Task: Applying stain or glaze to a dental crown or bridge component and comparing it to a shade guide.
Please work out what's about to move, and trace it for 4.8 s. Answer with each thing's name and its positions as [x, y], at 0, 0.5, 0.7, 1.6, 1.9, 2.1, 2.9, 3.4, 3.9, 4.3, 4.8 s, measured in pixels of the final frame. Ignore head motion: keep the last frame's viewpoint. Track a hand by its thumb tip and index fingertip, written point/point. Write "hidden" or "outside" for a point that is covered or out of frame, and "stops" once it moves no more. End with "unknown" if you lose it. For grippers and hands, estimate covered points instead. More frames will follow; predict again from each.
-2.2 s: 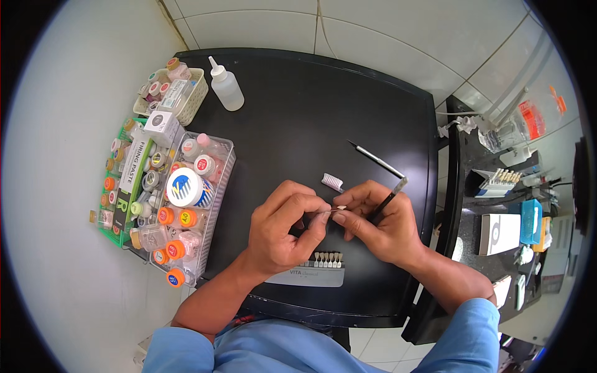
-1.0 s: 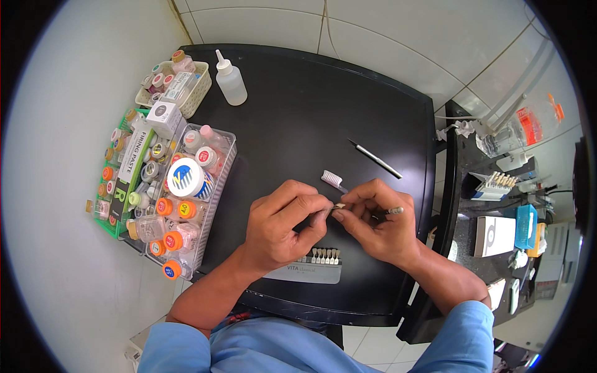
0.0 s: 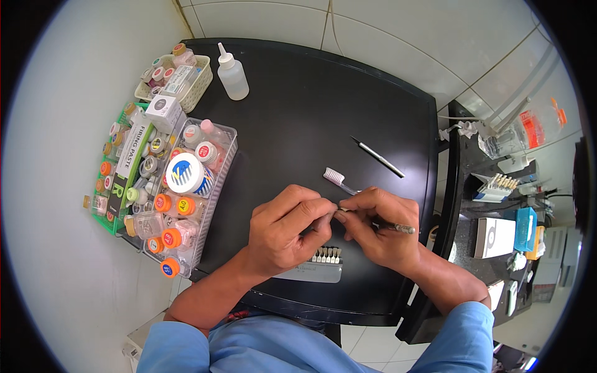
tooth shade tab: [340, 210] [339, 207] [340, 205] [339, 190] [341, 190] [340, 191] [342, 195] [340, 191] [340, 199] [335, 203] [335, 203]
black paintbrush with pale end: [384, 225] [382, 222] [383, 220] [384, 193] [383, 193] [384, 192] [389, 189] [389, 192] [379, 206] [368, 217] [364, 216]
left hand: [321, 212]/[331, 206] [324, 209]/[332, 203] [323, 207]/[331, 201] [332, 205]/[330, 199] [335, 208]/[334, 201] [333, 206]/[331, 197] [330, 207]/[329, 199] [330, 205]/[327, 200] [329, 205]/[326, 203] [331, 208]/[328, 206] [333, 209]/[333, 202]
right hand: [339, 214]/[345, 206] [339, 211]/[344, 205] [339, 210]/[344, 204] [342, 203]/[341, 194] [345, 198]/[341, 192] [343, 200]/[341, 192] [344, 201]/[343, 182] [346, 193]/[355, 178] [352, 200]/[345, 185] [352, 204]/[348, 196] [352, 210]/[352, 202]

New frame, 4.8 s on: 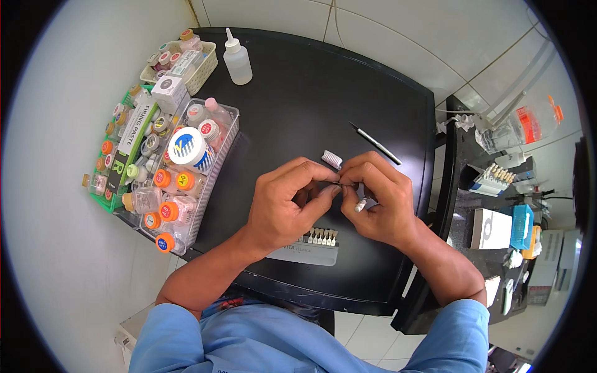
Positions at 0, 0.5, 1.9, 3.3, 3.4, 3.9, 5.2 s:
tooth shade tab: [333, 184] [332, 174] [332, 180] [321, 152] [322, 152] [337, 165] [348, 174]
black paintbrush with pale end: [361, 198] [379, 183] [376, 178] [378, 162] [374, 164] [374, 180] [373, 176]
left hand: [331, 189]/[331, 182] [325, 182]/[325, 176] [326, 185]/[327, 183] [319, 166]/[320, 160] [316, 165]/[316, 158] [330, 174]/[328, 169] [339, 189]/[331, 192]
right hand: [349, 192]/[349, 182] [344, 178]/[350, 165] [335, 182]/[337, 177] [354, 161]/[353, 147] [348, 163]/[345, 157] [345, 169]/[339, 172] [352, 169]/[348, 171]

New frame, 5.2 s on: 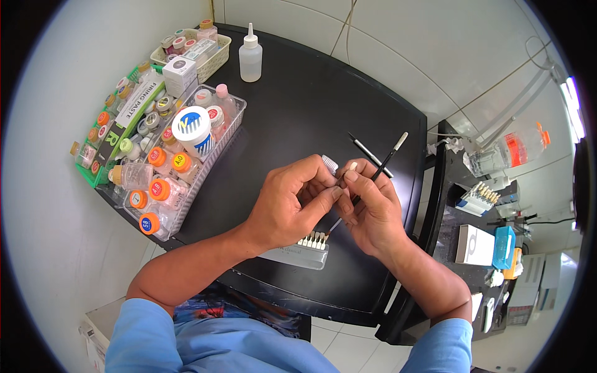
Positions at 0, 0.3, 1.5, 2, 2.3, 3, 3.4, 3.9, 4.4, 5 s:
tooth shade tab: [346, 177] [346, 178] [341, 171] [343, 171] [344, 168] [346, 176] [345, 178] [345, 179] [344, 179] [335, 167]
left hand: [335, 191]/[328, 193] [338, 194]/[331, 195] [336, 189]/[331, 185] [335, 190]/[330, 184] [339, 189]/[334, 183] [337, 195]/[333, 190] [338, 196]/[332, 195] [339, 198]/[334, 197] [338, 199]/[334, 198] [334, 184]/[324, 173]
right hand: [351, 173]/[346, 174] [351, 172]/[347, 175] [348, 172]/[343, 176] [350, 171]/[346, 177] [352, 168]/[349, 174] [349, 172]/[344, 178] [348, 172]/[346, 181] [348, 175]/[348, 183] [349, 174]/[349, 186] [352, 166]/[340, 165]

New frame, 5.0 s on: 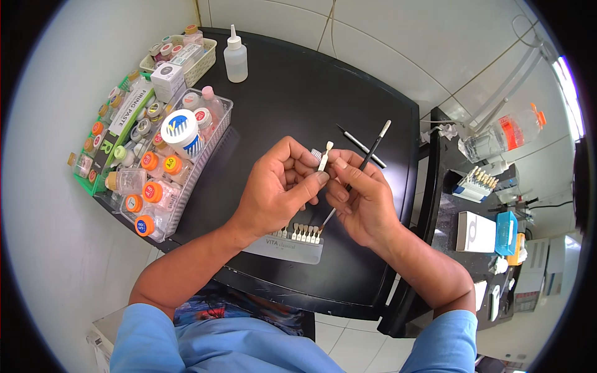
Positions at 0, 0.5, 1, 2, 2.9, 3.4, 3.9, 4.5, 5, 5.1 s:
tooth shade tab: [324, 159] [329, 160] [331, 161] [254, 234] [249, 231] [249, 228] [253, 232] [260, 235] [264, 234] [269, 232]
black paintbrush with pale end: [357, 173] [363, 166] [365, 163] [357, 199] [321, 252] [324, 243] [331, 237] [334, 221] [347, 215] [352, 222]
left hand: [324, 177]/[313, 167] [323, 176]/[317, 167] [322, 174]/[318, 166] [255, 245]/[260, 229] [236, 238]/[259, 219] [239, 236]/[258, 219] [250, 243]/[261, 221] [254, 247]/[265, 226] [259, 245]/[268, 226] [259, 244]/[266, 231]
right hand: [341, 158]/[329, 158] [353, 142]/[335, 142] [349, 141]/[333, 149] [353, 204]/[335, 220] [289, 252]/[288, 238] [294, 244]/[292, 233] [294, 239]/[295, 226] [296, 223]/[298, 215] [307, 217]/[312, 211] [318, 217]/[321, 212]

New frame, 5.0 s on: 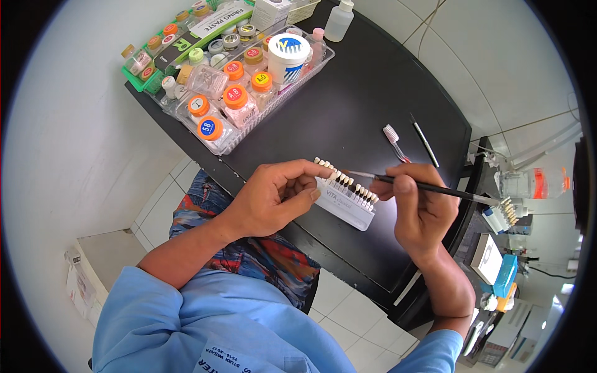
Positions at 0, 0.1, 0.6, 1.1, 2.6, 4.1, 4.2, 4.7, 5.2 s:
black paintbrush with pale end: [422, 186] [426, 192] [401, 189] [404, 191] [409, 194] [408, 199] [417, 188] stops
left hand: [316, 195]/[330, 179] [316, 194]/[327, 183] [312, 200]/[318, 193] [313, 201]/[318, 194] [318, 196]/[317, 189] [315, 194]/[320, 184] stops
right hand: [388, 176]/[389, 173] [400, 178]/[398, 177] [363, 184]/[369, 184] [368, 182]/[374, 182] [385, 173]/[381, 169] [366, 193]/[373, 181] [380, 186]/[386, 177] stops

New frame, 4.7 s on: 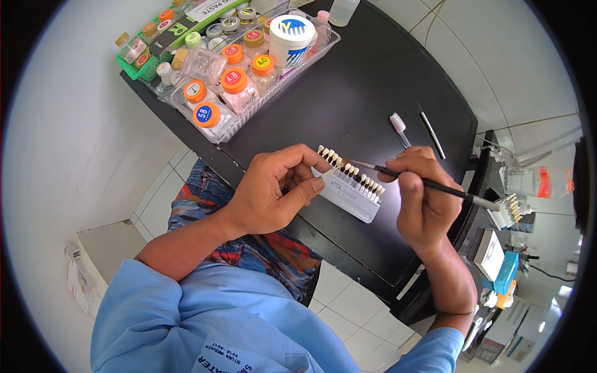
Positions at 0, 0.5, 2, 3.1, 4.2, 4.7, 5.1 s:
tooth shade tab: [328, 174] hidden [358, 171] [358, 174] [356, 174] [355, 178] [355, 179]
black paintbrush with pale end: [423, 182] [422, 184] [401, 150] [383, 151] [381, 149] stops
right hand: [387, 175]/[392, 169] [390, 175]/[394, 172] [372, 170]/[369, 160] [375, 162]/[369, 157] [371, 163]/[366, 155] stops

